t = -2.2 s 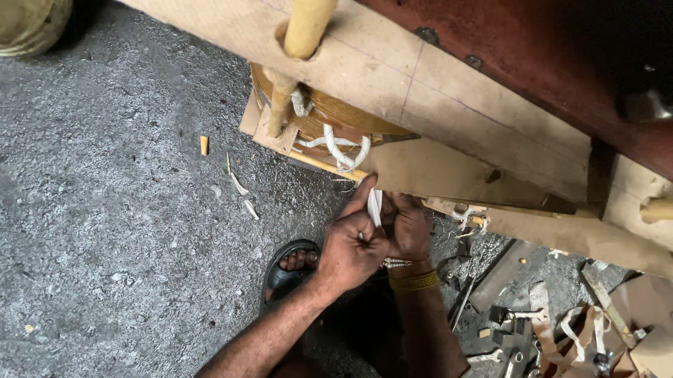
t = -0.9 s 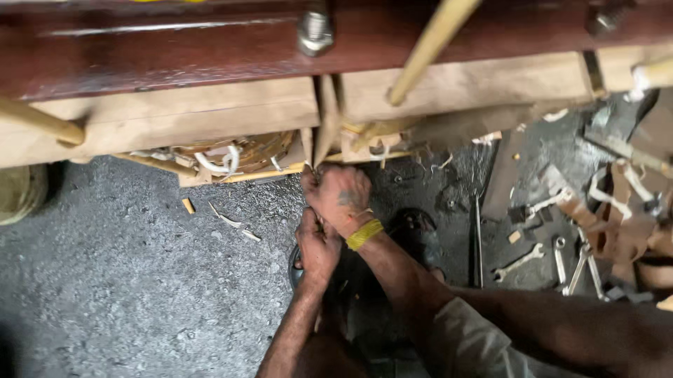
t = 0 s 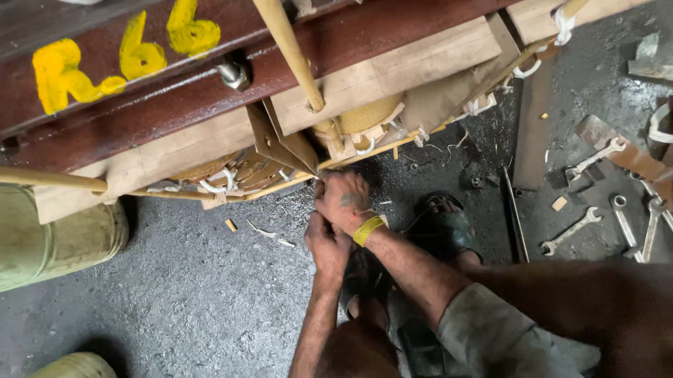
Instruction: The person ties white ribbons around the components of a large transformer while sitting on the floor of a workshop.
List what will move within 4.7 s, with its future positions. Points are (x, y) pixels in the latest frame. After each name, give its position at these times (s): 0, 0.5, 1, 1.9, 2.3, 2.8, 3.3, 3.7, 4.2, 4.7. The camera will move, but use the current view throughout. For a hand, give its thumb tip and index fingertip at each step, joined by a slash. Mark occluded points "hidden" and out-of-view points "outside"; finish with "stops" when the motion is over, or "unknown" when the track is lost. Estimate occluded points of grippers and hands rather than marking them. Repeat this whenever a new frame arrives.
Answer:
white ribbon: (319, 181) (318, 185) (320, 190) (327, 183) (321, 171) (318, 166) (323, 169) (317, 164) (320, 170) (328, 166)
left hand: (337, 215)/(331, 208) (316, 212)/(321, 191) (319, 203)/(320, 193) (328, 191)/(331, 187) (327, 187)/(326, 182) (323, 184)/(298, 170) (324, 185)/(311, 167) (313, 182)/(311, 182) (310, 182)/(311, 182) (327, 177)/(337, 174)
right hand: (319, 190)/(322, 185) (321, 197)/(319, 188) (327, 190)/(323, 189) (338, 191)/(333, 185) (331, 171)/(329, 168) (329, 171)/(329, 159) (340, 175)/(339, 176) (342, 171)/(349, 180) (346, 190)/(356, 184) (325, 202)/(333, 198)

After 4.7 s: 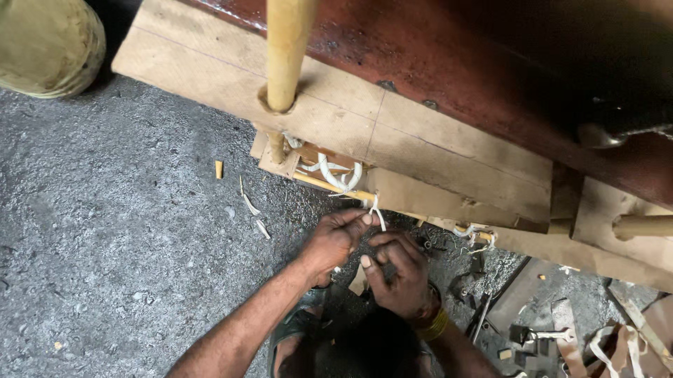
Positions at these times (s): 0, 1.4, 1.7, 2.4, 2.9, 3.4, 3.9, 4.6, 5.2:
left hand: (369, 222)/(376, 223) (368, 227)/(373, 226) (372, 236)/(375, 231) (379, 241)/(378, 241) (360, 219)/(354, 220) (367, 189)/(368, 200) (362, 196)/(365, 206) (343, 187)/(342, 185) (376, 218)/(368, 210)
right hand: (368, 255)/(382, 258) (381, 234)/(377, 217) (381, 235)/(375, 224) (384, 246)/(374, 234) (394, 243)/(388, 236) (398, 232)/(398, 224) (402, 226)/(396, 228) (390, 235)/(385, 221) (353, 261)/(352, 251)

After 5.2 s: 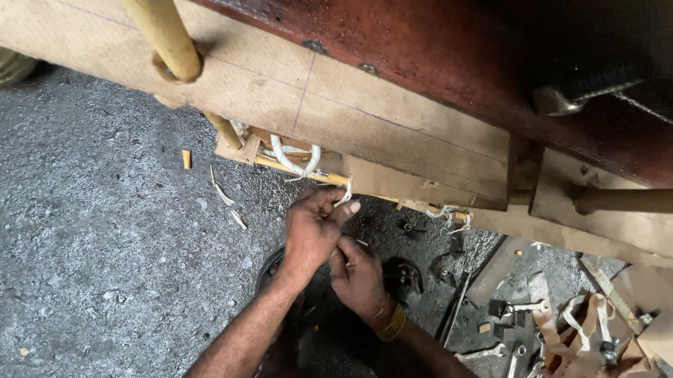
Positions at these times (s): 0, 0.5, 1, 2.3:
left hand: (353, 204)/(345, 196) (348, 205)/(337, 198) (361, 215)/(334, 193) (330, 211)/(335, 199)
right hand: (331, 249)/(330, 239) (373, 302)/(368, 277) (377, 287)/(375, 276) (366, 236)/(370, 220)

